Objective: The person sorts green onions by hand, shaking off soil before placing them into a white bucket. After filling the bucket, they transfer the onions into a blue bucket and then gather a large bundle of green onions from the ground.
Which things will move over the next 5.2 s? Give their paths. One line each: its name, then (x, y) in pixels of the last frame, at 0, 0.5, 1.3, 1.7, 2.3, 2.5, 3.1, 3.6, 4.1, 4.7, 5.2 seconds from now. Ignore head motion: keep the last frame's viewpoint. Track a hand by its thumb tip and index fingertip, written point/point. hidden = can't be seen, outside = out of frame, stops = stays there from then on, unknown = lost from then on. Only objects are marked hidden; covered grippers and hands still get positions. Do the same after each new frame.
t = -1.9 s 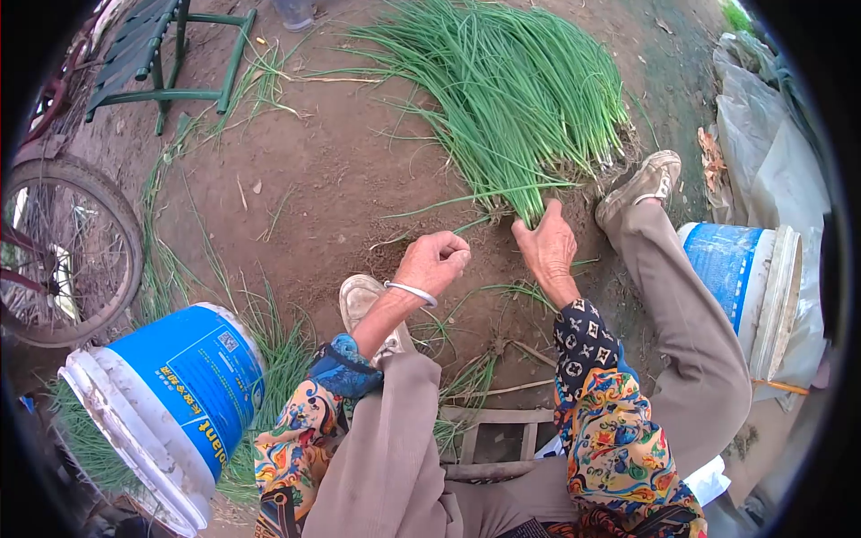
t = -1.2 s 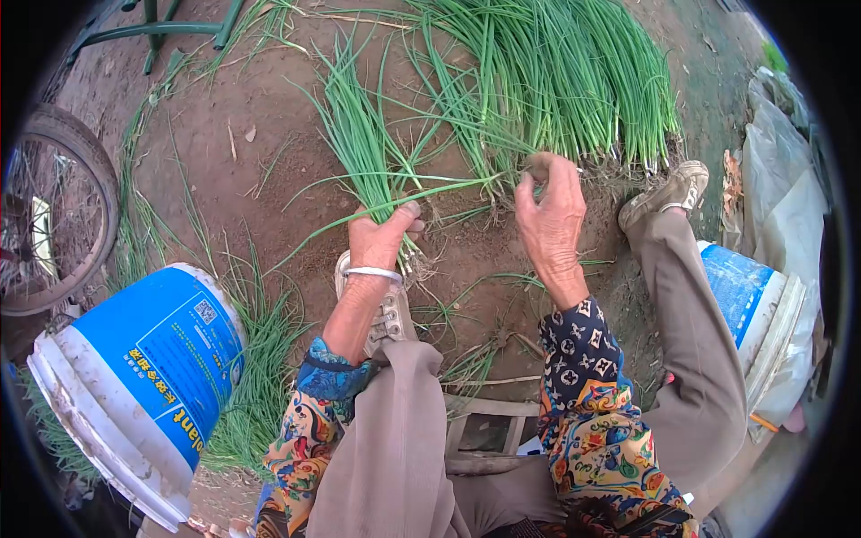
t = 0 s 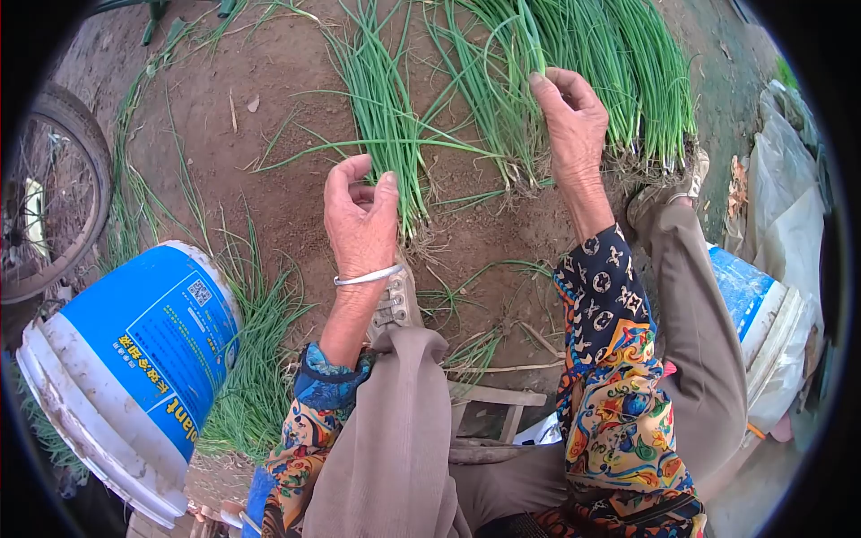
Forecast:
handful of green onions: (527, 61) (380, 114) (369, 122) (379, 120) (390, 128) (297, 139) (312, 157) (340, 155) (358, 158) (267, 165) (330, 157)
few green onion stalks: hidden hidden hidden hidden (504, 120) (497, 120) (430, 148) (429, 150) (437, 154) (433, 150) (433, 149)
left hand: (389, 176)/(380, 167) (397, 169)/(404, 161) (380, 171)/(386, 167) (401, 174)/(403, 171) (418, 170)/(422, 163) (322, 165)/(335, 147) (344, 189)/(343, 194) (378, 200)/(370, 194) (396, 207)/(384, 195) (304, 192)/(296, 202) (365, 191)/(362, 199)
right hand: (531, 80)/(534, 81) (451, 223)/(458, 203) (502, 172)/(515, 171) (502, 174)/(512, 171) (509, 167)/(524, 160) (509, 169)/(519, 162) (424, 213)/(435, 217) (413, 220)/(414, 207) (419, 220)/(426, 212) (428, 203)/(444, 192) (427, 201)/(440, 193)

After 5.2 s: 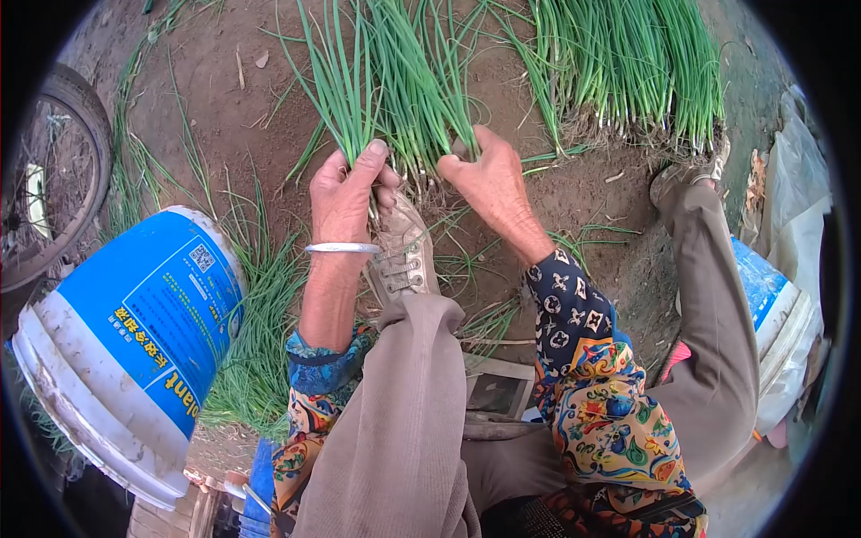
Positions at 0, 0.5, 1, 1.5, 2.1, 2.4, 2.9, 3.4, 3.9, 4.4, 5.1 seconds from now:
bunch of green onions: (414, 91) (414, 91) (414, 91) (414, 91) (414, 91) (414, 91) (414, 91) (414, 91) (399, 101) (410, 105) (415, 96)
handful of green onions: (347, 108) (416, 116) (377, 112) (372, 115) (302, 125) (261, 148) (368, 98) (359, 97) (285, 111) (375, 94) (349, 97)
left hand: (384, 145)/(380, 153) (465, 165)/(454, 152) (410, 158)/(409, 148) (401, 154)/(391, 141) (325, 161)/(326, 140) (309, 158)/(318, 134) (408, 157)/(385, 147) (399, 156)/(383, 147) (333, 148)/(316, 146) (396, 147)/(383, 140) (370, 149)/(357, 141)
right hand: (450, 159)/(463, 152) (447, 185)/(461, 162) (459, 133)/(470, 123) (428, 191)/(435, 188) (457, 138)/(467, 139) (520, 128)/(529, 129) (438, 170)/(443, 168) (440, 163)/(451, 158) (426, 161)/(440, 157) (417, 168)/(433, 160) (419, 145)/(429, 143)

